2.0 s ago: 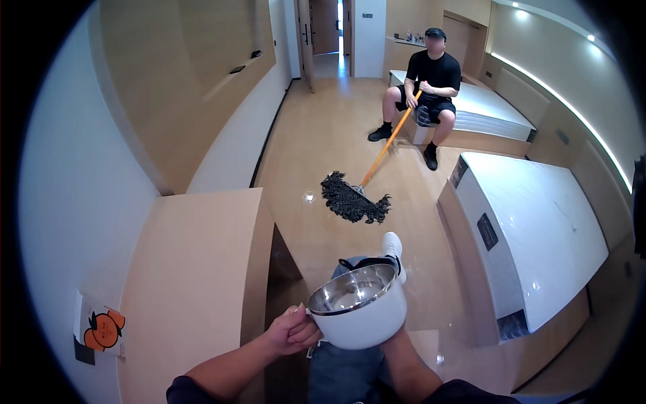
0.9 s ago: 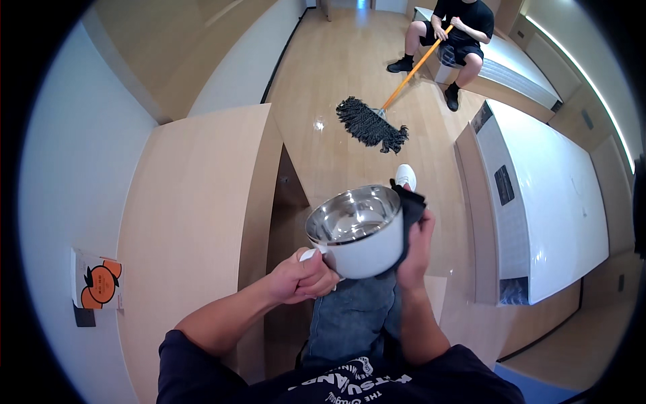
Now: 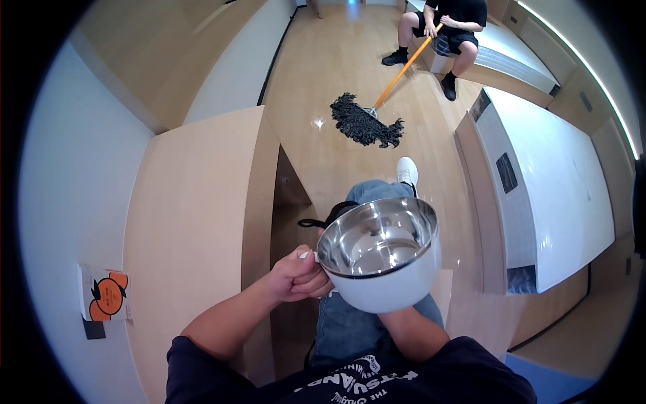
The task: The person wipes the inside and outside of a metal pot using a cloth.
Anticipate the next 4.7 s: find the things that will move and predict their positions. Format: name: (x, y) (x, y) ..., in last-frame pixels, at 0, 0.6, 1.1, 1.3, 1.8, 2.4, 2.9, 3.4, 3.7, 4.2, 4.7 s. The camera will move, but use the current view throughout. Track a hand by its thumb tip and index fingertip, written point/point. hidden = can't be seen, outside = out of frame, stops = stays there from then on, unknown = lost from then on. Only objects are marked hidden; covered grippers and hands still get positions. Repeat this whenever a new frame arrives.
white metal pot with handle: (380, 254) (363, 229) (341, 223) (359, 234) (390, 277) (335, 211) (346, 217) (342, 213) (352, 217) (358, 217) (319, 267)
dark gray cloth: (338, 212) (422, 209) (365, 223) (412, 215) (337, 233) (359, 233) (352, 260) (361, 250) (384, 244) (371, 257) (382, 276)
left hand: (309, 248)/(289, 279) (305, 233)/(293, 275) (305, 238)/(294, 279) (307, 253)/(291, 290) (318, 279)/(298, 304) (351, 276)/(331, 285) (352, 283)/(330, 286) (348, 282)/(326, 288) (346, 275)/(326, 284) (335, 253)/(317, 251) (286, 217)/(302, 226)
right hand: (370, 240)/(342, 236) (428, 227)/(412, 199) (366, 248)/(366, 211) (418, 218)/(401, 193) (382, 237)/(356, 234) (363, 250)/(357, 222) (358, 275)/(346, 256) (363, 269)/(351, 257) (386, 255)/(373, 246) (361, 272)/(368, 253) (383, 289)/(372, 277)

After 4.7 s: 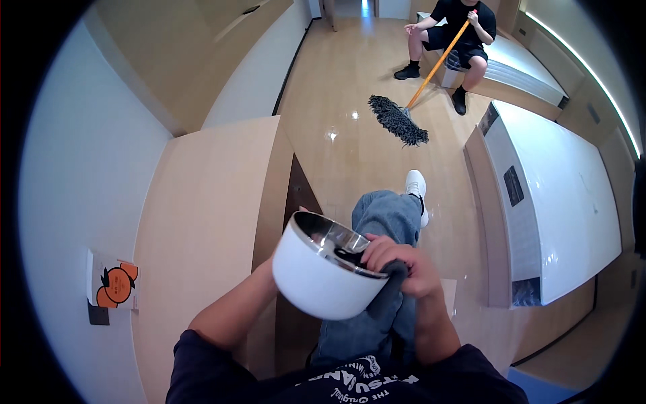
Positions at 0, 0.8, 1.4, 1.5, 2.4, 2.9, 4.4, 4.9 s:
white metal pot with handle: (329, 266) (345, 250) (344, 237) (342, 239) (332, 278) (346, 242) (362, 226) (365, 229)
dark gray cloth: (387, 275) (381, 270) (345, 273) (356, 274) (388, 258) (357, 271) (358, 235) (389, 235)
left hand: (300, 219)/(315, 228) (287, 207)/(297, 232) (317, 238)/(306, 239) (287, 222)/(295, 231) (309, 230)/(322, 254) (298, 217)/(304, 236) (304, 218)/(315, 246) (306, 222)/(320, 248)
right hand: (387, 287)/(378, 276) (377, 282)/(383, 255) (343, 279)/(350, 258) (356, 281)/(358, 258) (383, 277)/(376, 264) (350, 275)/(360, 247) (365, 259)/(360, 232) (386, 245)/(401, 221)

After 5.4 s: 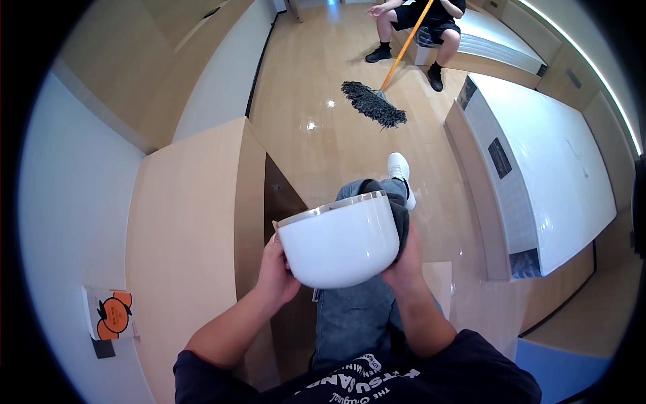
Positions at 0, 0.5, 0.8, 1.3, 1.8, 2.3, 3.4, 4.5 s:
white metal pot with handle: (338, 241) (343, 237) (335, 247) (345, 245) (328, 253) (327, 249) (335, 253) (315, 256)
dark gray cloth: (397, 218) (386, 222) (359, 236) (389, 216) (341, 242) (348, 240) (358, 238) (371, 234)
left hand: (274, 220)/(298, 233) (293, 224)/(302, 234) (324, 255)/(312, 255) (318, 262)/(315, 262) (321, 257)/(315, 245) (305, 244)/(299, 251) (308, 246)/(301, 259) (263, 215)/(300, 225)
right hand: (398, 213)/(383, 200) (389, 217)/(391, 196) (361, 234)/(364, 212) (387, 220)/(385, 200) (348, 256)/(347, 231) (351, 245)/(354, 222) (362, 239)/(364, 217) (378, 235)/(368, 221)

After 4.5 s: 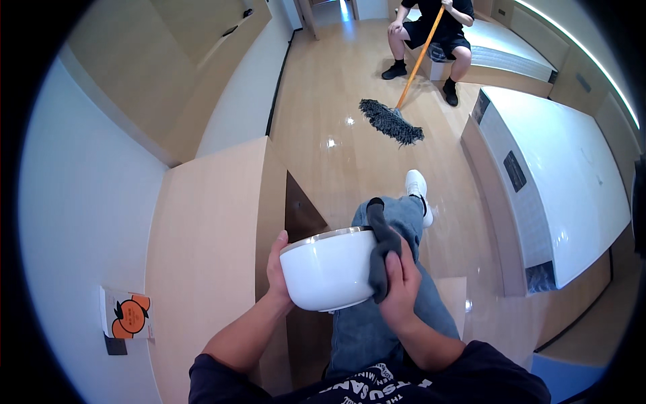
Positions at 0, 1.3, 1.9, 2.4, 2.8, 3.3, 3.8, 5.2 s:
white metal pot with handle: (331, 270) (337, 251) (342, 255) (338, 259) (336, 264) (335, 261) (334, 261) (339, 277)
dark gray cloth: (384, 248) (371, 245) (476, 295) (501, 293) (520, 249) (467, 255) (367, 240) (345, 254)
left hand: (282, 230)/(317, 240) (290, 236)/(320, 233) (289, 231)/(315, 229) (287, 229)/(313, 228) (285, 232)/(312, 229) (289, 229)/(316, 228) (283, 229)/(311, 250) (301, 245)/(313, 277)
right hand: (390, 249)/(381, 236) (367, 247)/(377, 213) (514, 289)/(473, 283) (510, 325)/(513, 240) (513, 277)/(510, 153) (494, 235)/(465, 196) (371, 264)/(373, 232) (342, 279)/(340, 258)

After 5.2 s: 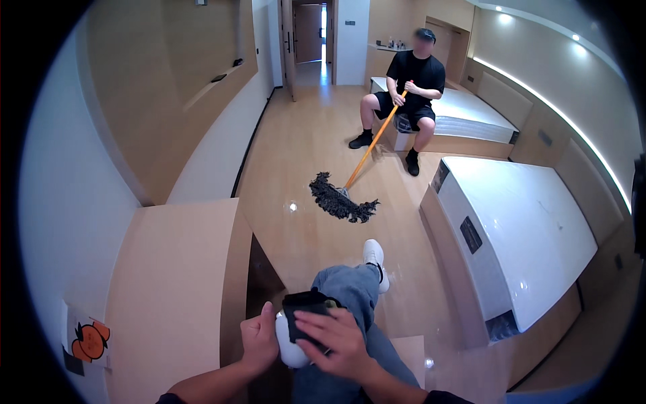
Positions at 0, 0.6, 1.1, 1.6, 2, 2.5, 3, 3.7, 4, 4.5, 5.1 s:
white metal pot with handle: (301, 336) (307, 337) (312, 329) (310, 329) (314, 317) (311, 328) (320, 317) (309, 327) (301, 315) (321, 330) (324, 336)
dark gray cloth: (308, 316) (315, 314) (322, 302) (314, 307) (341, 290) (323, 302) (338, 292) (318, 306) (325, 290) (328, 295) (330, 299)
left hand: (267, 306)/(277, 335) (283, 325)/(296, 324) (291, 321)/(301, 325) (289, 315)/(301, 328) (293, 317)/(308, 320) (291, 319)/(309, 322) (298, 331)/(312, 318) (299, 326)/(300, 307) (280, 304)/(287, 293) (282, 311)/(285, 304) (310, 375)/(303, 382)
right hand: (305, 337)/(303, 319) (305, 341)/(305, 322) (320, 317)/(318, 307) (312, 331)/(308, 308) (339, 307)/(338, 287) (322, 322)/(318, 304) (337, 305)/(336, 289) (316, 333)/(313, 309) (314, 320)/(321, 287) (318, 319)/(324, 291) (321, 314)/(329, 293)

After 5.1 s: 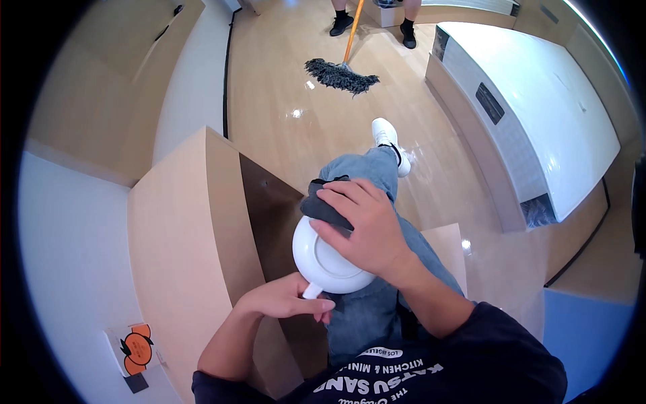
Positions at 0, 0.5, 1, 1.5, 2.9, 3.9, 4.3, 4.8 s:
white metal pot with handle: (333, 252) (331, 219) (297, 210) (310, 218) (298, 209) (312, 227) (324, 232) (318, 229)
dark gray cloth: (327, 203) (297, 234) (332, 191) (327, 192) (399, 156) (363, 198) (369, 201) (343, 213)
left hand: (330, 304)/(325, 314) (315, 275)/(306, 297) (300, 261)/(298, 292) (318, 274)/(310, 288) (300, 267)/(295, 284) (317, 290)/(321, 285) (320, 296)/(316, 298) (324, 290)/(321, 288)
right hand: (321, 226)/(324, 195) (317, 263)/(302, 247) (335, 221)/(335, 203) (325, 225)/(325, 206) (412, 162)/(403, 137) (353, 217)/(358, 173) (359, 224)/(346, 174) (334, 227)/(330, 176)

